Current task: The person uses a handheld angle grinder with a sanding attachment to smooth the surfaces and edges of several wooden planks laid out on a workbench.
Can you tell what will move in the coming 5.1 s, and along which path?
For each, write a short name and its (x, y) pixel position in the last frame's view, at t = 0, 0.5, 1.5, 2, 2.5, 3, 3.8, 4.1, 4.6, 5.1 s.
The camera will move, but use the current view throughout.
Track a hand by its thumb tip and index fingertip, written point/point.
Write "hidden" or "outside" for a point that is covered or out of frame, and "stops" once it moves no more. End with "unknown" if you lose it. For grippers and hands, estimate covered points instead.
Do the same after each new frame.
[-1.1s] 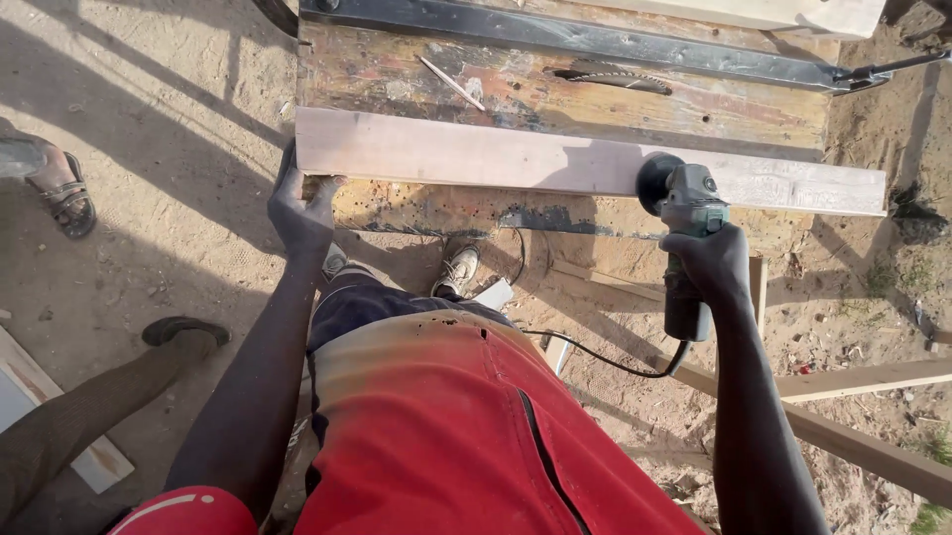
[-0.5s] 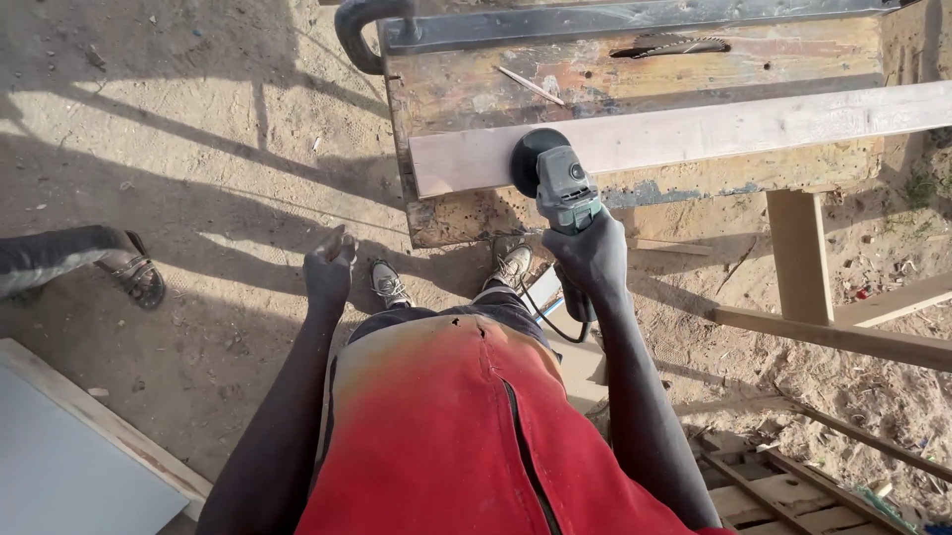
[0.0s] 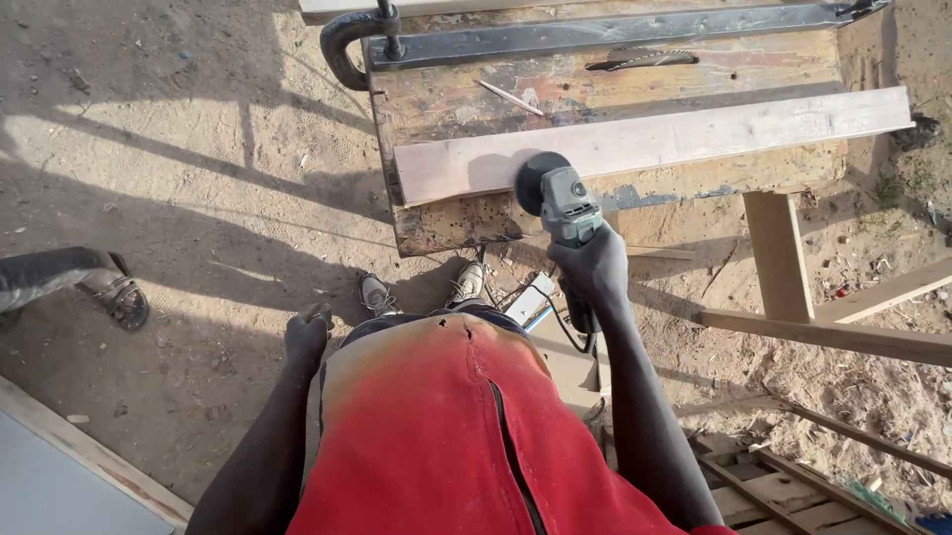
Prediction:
green and grey angle grinder: (571, 220) (619, 196) (452, 195) (485, 174) (498, 154) (420, 155) (465, 205) (464, 204) (440, 197) (463, 167)
left hand: (327, 308)/(323, 305) (318, 316)/(316, 318) (295, 331)/(294, 338) (289, 347)/(290, 353) (297, 367)/(297, 373) (283, 365)/(285, 367) (279, 365)/(281, 368) (293, 354)/(293, 358) (282, 359)/(284, 363) (289, 362)/(289, 365)
right hand: (551, 252)/(568, 246) (589, 223)/(610, 216) (437, 234)/(465, 220) (449, 205)/(481, 192) (473, 182)/(499, 176) (402, 201)/(430, 175) (435, 238)/(462, 223) (428, 237)/(457, 221) (413, 231)/(447, 213) (427, 203)/(460, 189)

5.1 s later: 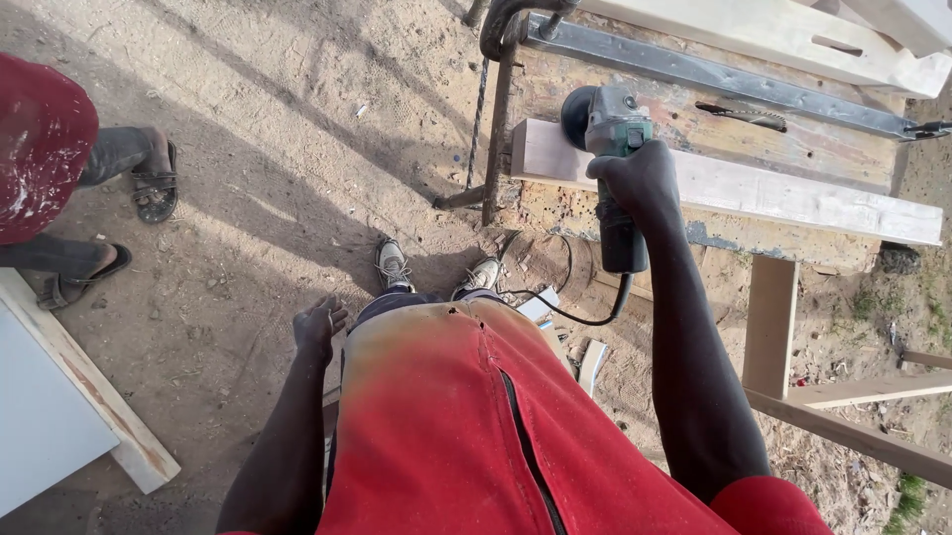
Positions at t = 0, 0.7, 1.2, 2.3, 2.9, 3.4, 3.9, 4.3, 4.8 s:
green and grey angle grinder: (619, 153) (582, 193) (592, 218) (582, 229) (613, 181) (585, 173) (770, 203) (944, 237) (903, 226)
left hand: (334, 297)/(327, 301) (333, 290)/(324, 295) (334, 281)/(327, 285) (331, 270)/(319, 272) (330, 298)/(327, 298) (344, 315)/(339, 316) (405, 214)/(390, 208) (690, 194)/(686, 138) (741, 218)/(757, 166)
right hand: (574, 176)/(601, 173) (553, 215)/(581, 210) (558, 239)/(585, 234) (560, 250)/(584, 244) (588, 211)/(605, 211) (560, 208)/(585, 193) (737, 219)/(751, 218) (915, 245)/(921, 244) (890, 235)/(891, 238)

